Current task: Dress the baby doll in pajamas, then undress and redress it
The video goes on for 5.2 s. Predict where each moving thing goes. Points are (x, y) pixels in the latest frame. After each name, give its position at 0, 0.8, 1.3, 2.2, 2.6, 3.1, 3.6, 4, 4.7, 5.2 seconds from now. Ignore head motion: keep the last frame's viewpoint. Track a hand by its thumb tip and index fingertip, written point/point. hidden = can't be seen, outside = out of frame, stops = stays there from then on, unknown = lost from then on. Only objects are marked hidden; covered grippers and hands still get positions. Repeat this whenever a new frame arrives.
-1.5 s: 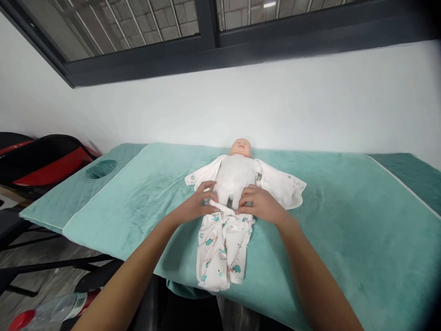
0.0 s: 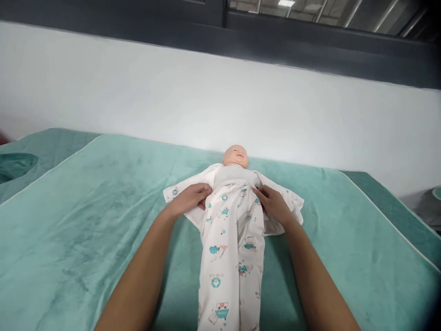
white patterned pajama pants: (233, 250) (230, 251) (234, 251) (233, 250) (233, 244) (234, 240) (233, 241) (237, 245) (234, 237) (227, 239)
left hand: (212, 195)/(212, 199) (210, 208)/(214, 203) (217, 200)/(208, 197) (218, 181)/(215, 184) (215, 177)/(214, 180) (215, 203)/(219, 200) (215, 202)/(222, 192) (211, 215)/(218, 207) (222, 193)/(220, 183) (208, 188)/(211, 182)
right hand: (254, 191)/(259, 199) (255, 208)/(259, 205) unknown

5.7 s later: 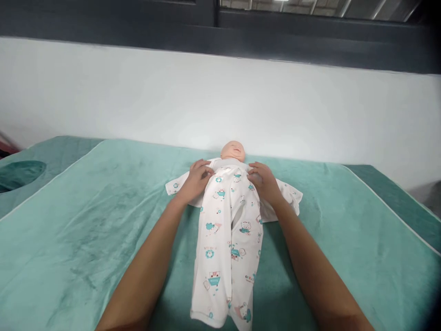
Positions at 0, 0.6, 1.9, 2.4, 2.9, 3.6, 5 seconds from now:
white patterned pajama pants: (229, 237) (228, 228) (231, 224) (230, 225) (230, 227) (229, 226) (232, 237)
right hand: (249, 177)/(248, 177) (248, 167)/(247, 166) (253, 182)/(252, 180) (244, 167)/(245, 168) (236, 161)/(238, 162) (220, 163)/(219, 163) outside

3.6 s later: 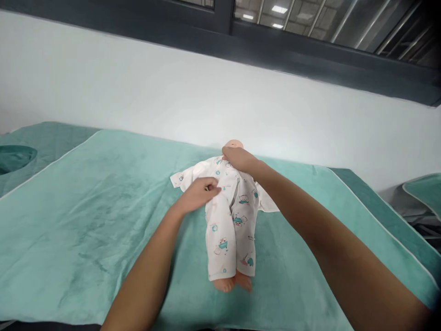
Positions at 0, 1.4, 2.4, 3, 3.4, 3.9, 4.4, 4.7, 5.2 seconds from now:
white patterned pajama pants: (232, 217) (237, 224) (234, 224) (236, 230) (232, 229) (233, 223) (238, 224) (243, 222) (238, 224)
left hand: (220, 189)/(211, 195) (210, 311)/(215, 310) (210, 302)/(215, 284) (210, 198)/(213, 194) (219, 164)/(218, 166) (211, 179)/(212, 178) (222, 203)/(227, 199) (231, 205)/(233, 192) (218, 204)/(220, 200)
right hand: (224, 160)/(224, 159) (270, 311)/(266, 313) (230, 322)/(225, 322) (257, 183)/(255, 178) (246, 166)/(247, 169) (254, 177)/(252, 179) (248, 210)/(244, 206) (248, 208)/(243, 202) (246, 214)/(241, 205)

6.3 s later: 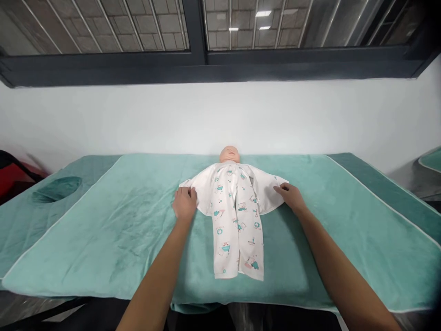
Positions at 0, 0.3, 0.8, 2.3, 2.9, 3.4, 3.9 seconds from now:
left hand: (193, 189)/(192, 192) (192, 188)/(192, 192) (192, 179)/(192, 184) (226, 159)/(227, 160) (227, 158)/(229, 159) (231, 159)/(231, 160) (232, 159)/(230, 160)
right hand: (273, 185)/(281, 191) (248, 172)/(248, 176) (260, 166)/(257, 174) (228, 163)/(233, 167) (232, 157)/(231, 159) (237, 161)/(235, 161) (235, 160)/(233, 160)

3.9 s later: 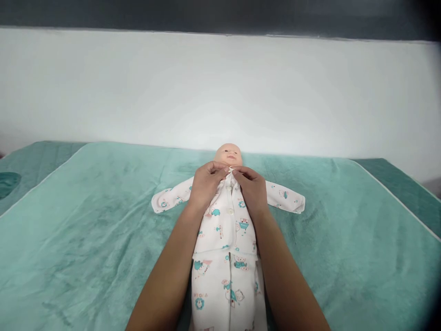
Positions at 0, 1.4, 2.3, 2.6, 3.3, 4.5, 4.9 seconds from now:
left hand: (230, 169)/(228, 170) (231, 172)/(228, 167) (230, 176)/(225, 169) (228, 178)/(227, 168) (230, 185)/(231, 190) (236, 189)/(236, 192) (235, 190)/(235, 192)
right hand: (235, 172)/(232, 170) (228, 179)/(232, 178) (228, 180)/(234, 177) (228, 180)/(233, 175) (230, 200)/(235, 199) (242, 193)/(241, 191) (243, 193)/(241, 192)

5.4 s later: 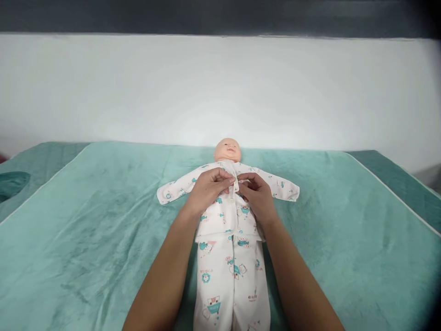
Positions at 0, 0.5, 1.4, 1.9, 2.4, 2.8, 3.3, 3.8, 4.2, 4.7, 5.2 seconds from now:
left hand: (236, 179)/(232, 182) (235, 181)/(232, 182) (234, 181)/(230, 176) (236, 180)/(231, 177) (230, 195)/(229, 201) (230, 198)/(224, 205) (230, 195)/(228, 201) (236, 195)/(232, 197) (238, 196)/(233, 196) stops
right hand: (237, 184)/(239, 180) (234, 186)/(237, 181) (237, 183)/(236, 180) (239, 178)/(238, 180) (236, 196)/(247, 206) (226, 208)/(239, 208) (235, 204)/(241, 208) (237, 197)/(242, 210) (237, 195)/(240, 207) stops

